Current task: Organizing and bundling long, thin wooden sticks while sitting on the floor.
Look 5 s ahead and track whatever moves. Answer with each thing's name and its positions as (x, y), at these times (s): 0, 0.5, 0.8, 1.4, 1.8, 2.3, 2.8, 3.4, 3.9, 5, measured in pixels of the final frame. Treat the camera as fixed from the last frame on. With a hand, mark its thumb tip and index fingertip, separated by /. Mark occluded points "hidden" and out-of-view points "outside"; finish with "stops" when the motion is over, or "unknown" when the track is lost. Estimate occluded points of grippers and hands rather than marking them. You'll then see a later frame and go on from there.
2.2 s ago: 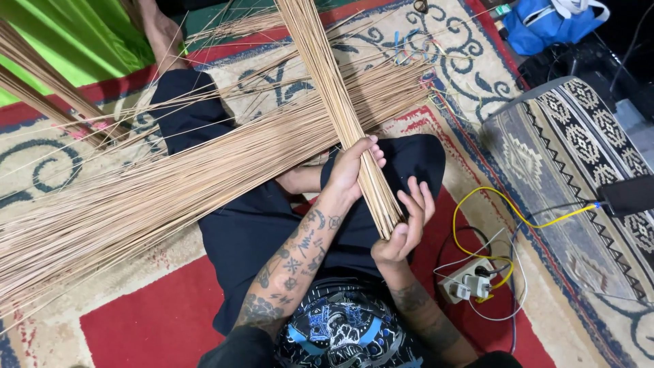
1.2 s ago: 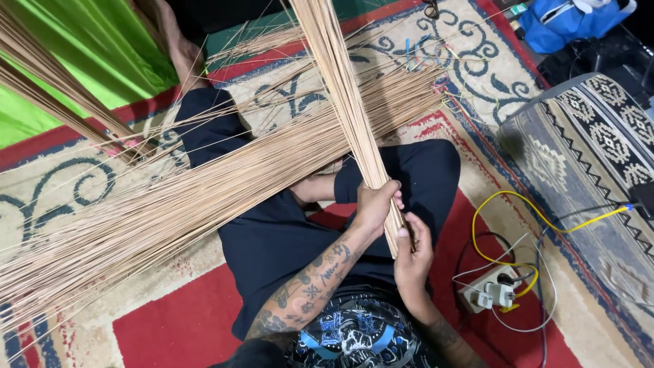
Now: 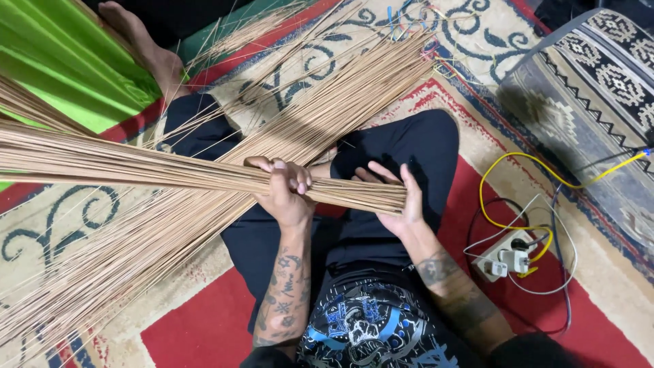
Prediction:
small bundle of thin wooden sticks: (184, 171) (181, 220) (191, 216) (170, 203) (180, 222) (164, 224) (156, 214) (153, 227) (161, 214) (373, 71)
left hand: (279, 162)/(265, 168) (261, 184)/(244, 191) (276, 182)/(262, 191) (276, 183)/(263, 193) (272, 188)/(258, 195) (255, 187)/(240, 195) (265, 183)/(253, 192) (245, 191)/(234, 201) (267, 184)/(255, 194) (322, 178)/(320, 168)
right hand: (406, 164)/(373, 163) (424, 160)/(385, 151) (421, 158)/(386, 147) (410, 166)/(365, 164) (414, 156)/(376, 153) (459, 155)/(423, 149) (397, 165)/(372, 163) (429, 151)/(392, 149) (381, 167)/(363, 169) (369, 185)/(371, 175)

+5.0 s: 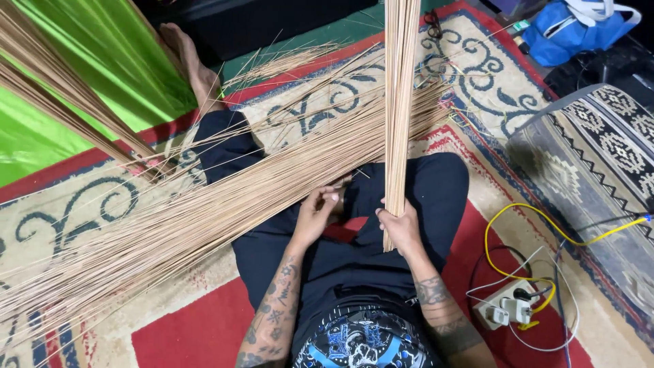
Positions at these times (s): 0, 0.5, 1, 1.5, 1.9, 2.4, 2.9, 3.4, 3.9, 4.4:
small bundle of thin wooden sticks: (399, 107) (399, 83) (398, 94) (403, 104) stops
left hand: (336, 199)/(334, 190) (336, 217)/(335, 207) (336, 217)/(336, 208) (336, 218)/(335, 210) (335, 220)/(334, 210) (334, 217)/(331, 206) (326, 203)/(316, 197) (286, 192)/(302, 193) (272, 185)/(285, 194) (75, 283)/(82, 267)
right hand: (379, 212)/(382, 203) (405, 169)/(414, 162) (422, 178)/(441, 168) (419, 179)/(440, 167) (424, 190)/(445, 178) (408, 179)/(446, 164) (453, 154)/(453, 164) (465, 174)/(468, 169) (328, 237)/(328, 223) (318, 236)/(316, 224)

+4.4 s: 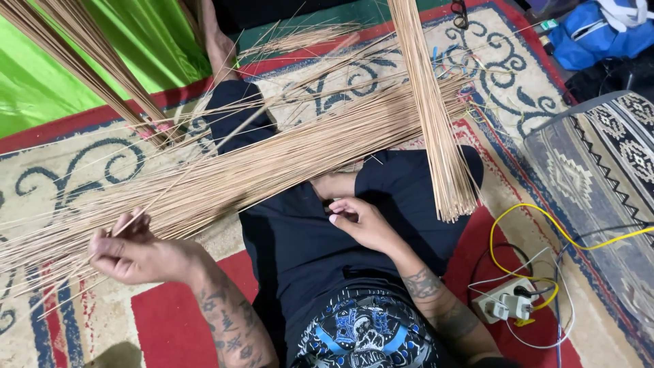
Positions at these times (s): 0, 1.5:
single thin wooden stick: (213, 149) (327, 190)
left hand: (94, 246)/(100, 231) (269, 184)/(271, 178)
right hand: (333, 221)/(332, 209) (439, 183)/(425, 185)

